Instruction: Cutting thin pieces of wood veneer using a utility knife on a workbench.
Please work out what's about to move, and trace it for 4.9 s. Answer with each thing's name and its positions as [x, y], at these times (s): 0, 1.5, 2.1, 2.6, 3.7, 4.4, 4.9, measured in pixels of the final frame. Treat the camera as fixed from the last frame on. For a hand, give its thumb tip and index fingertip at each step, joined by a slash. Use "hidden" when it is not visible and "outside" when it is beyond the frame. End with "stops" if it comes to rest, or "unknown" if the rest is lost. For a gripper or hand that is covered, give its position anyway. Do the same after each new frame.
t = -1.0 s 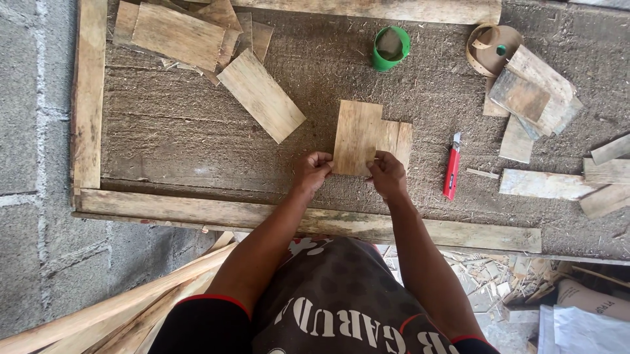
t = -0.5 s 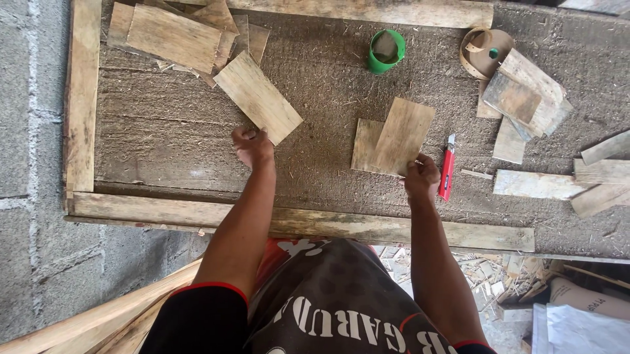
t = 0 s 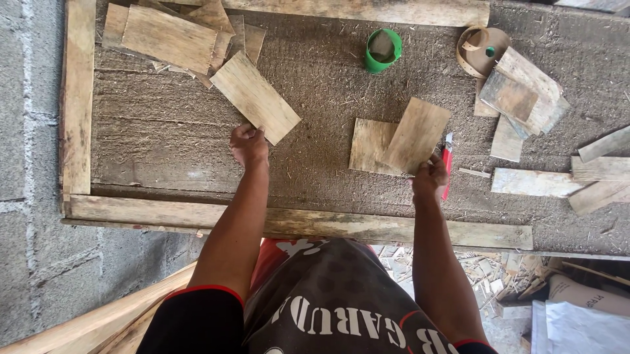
tan rectangular veneer sheet: [417, 136] [439, 121] stops
long pale veneer sheet: [255, 97] [381, 142] [375, 140] stops
left hand: [262, 129]/[253, 127] [341, 155]/[343, 152] [347, 160]/[348, 154] [348, 160]/[348, 154] [349, 156]/[355, 140] [351, 160]/[350, 131] [349, 159]/[348, 134]
right hand: [424, 161]/[425, 155] [393, 166]/[396, 159] [387, 164]/[392, 161] [386, 165]/[391, 163] [394, 168]/[398, 165] [378, 182]/[386, 163] [380, 179]/[386, 162]

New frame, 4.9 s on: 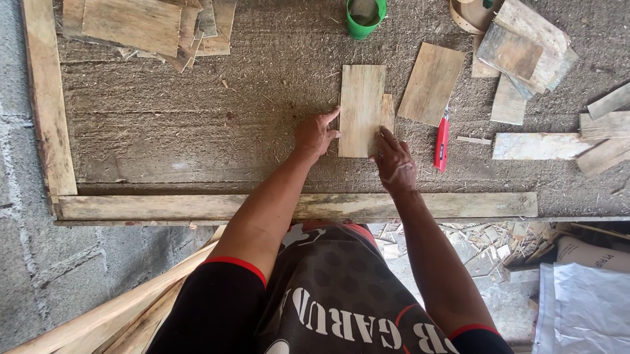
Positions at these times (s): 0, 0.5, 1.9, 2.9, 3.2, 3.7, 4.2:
red utility knife: [442, 140] [442, 140] [477, 141] [386, 114] [385, 114] [383, 117] [385, 125]
left hand: [339, 134]/[336, 106] [335, 126]/[342, 105] [365, 144]/[374, 108] [368, 155]/[377, 103] [367, 153]/[376, 101] [366, 152]/[373, 103] [360, 134]/[375, 103]
right hand: [372, 153]/[377, 134] [374, 154]/[378, 134] [467, 156]/[481, 150] [388, 140]/[392, 112] [385, 148]/[390, 113] [386, 153]/[389, 118] [388, 153]/[390, 126]

